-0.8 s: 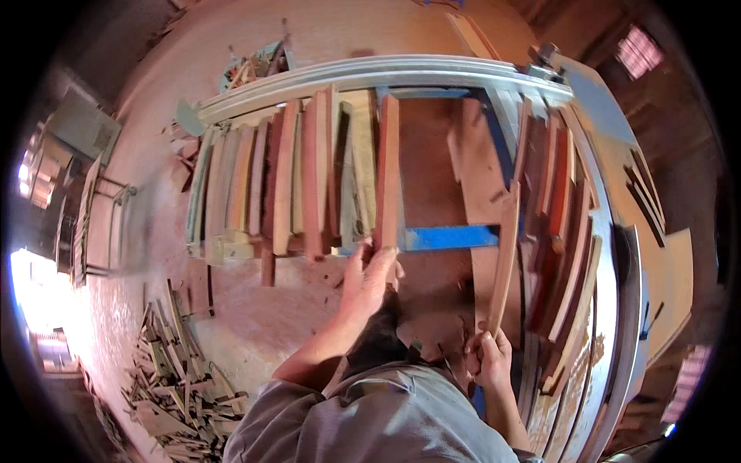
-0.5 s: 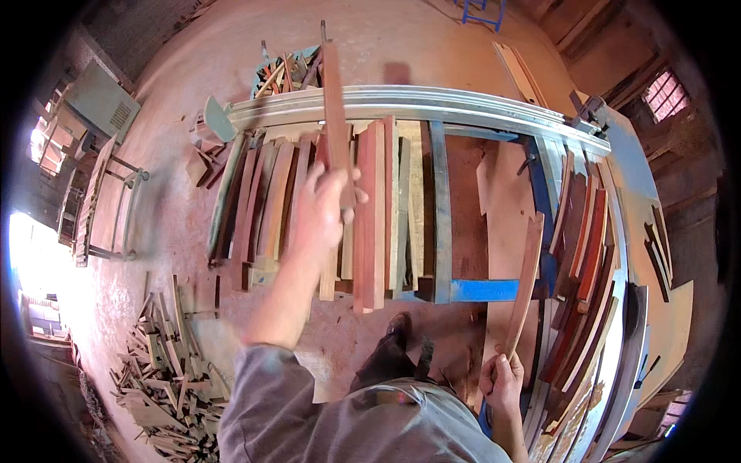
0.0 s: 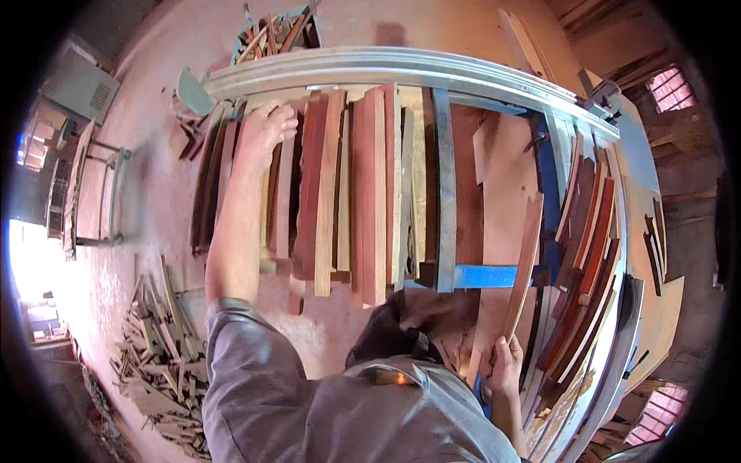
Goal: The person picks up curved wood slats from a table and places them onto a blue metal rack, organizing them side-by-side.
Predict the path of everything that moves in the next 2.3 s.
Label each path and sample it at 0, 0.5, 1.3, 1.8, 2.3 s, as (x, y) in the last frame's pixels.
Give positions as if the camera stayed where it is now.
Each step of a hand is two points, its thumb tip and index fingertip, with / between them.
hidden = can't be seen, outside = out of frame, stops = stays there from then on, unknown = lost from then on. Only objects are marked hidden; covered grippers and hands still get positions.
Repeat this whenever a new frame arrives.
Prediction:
long thin light-brown wood slat: (524, 266) (515, 250) (498, 255) (498, 254) (490, 246)
short pinkish-brown wood slat: (294, 136) (263, 166) (270, 181) (254, 168) (257, 175)
left hand: (288, 108)/(282, 103) (311, 222)/(291, 209) (262, 223)/(271, 225) (250, 217)/(235, 205) (283, 239)/(284, 240)
right hand: (501, 336)/(495, 340) (501, 324)/(493, 318) (490, 322)/(484, 318) (493, 320)/(486, 316) (488, 313)/(482, 310)

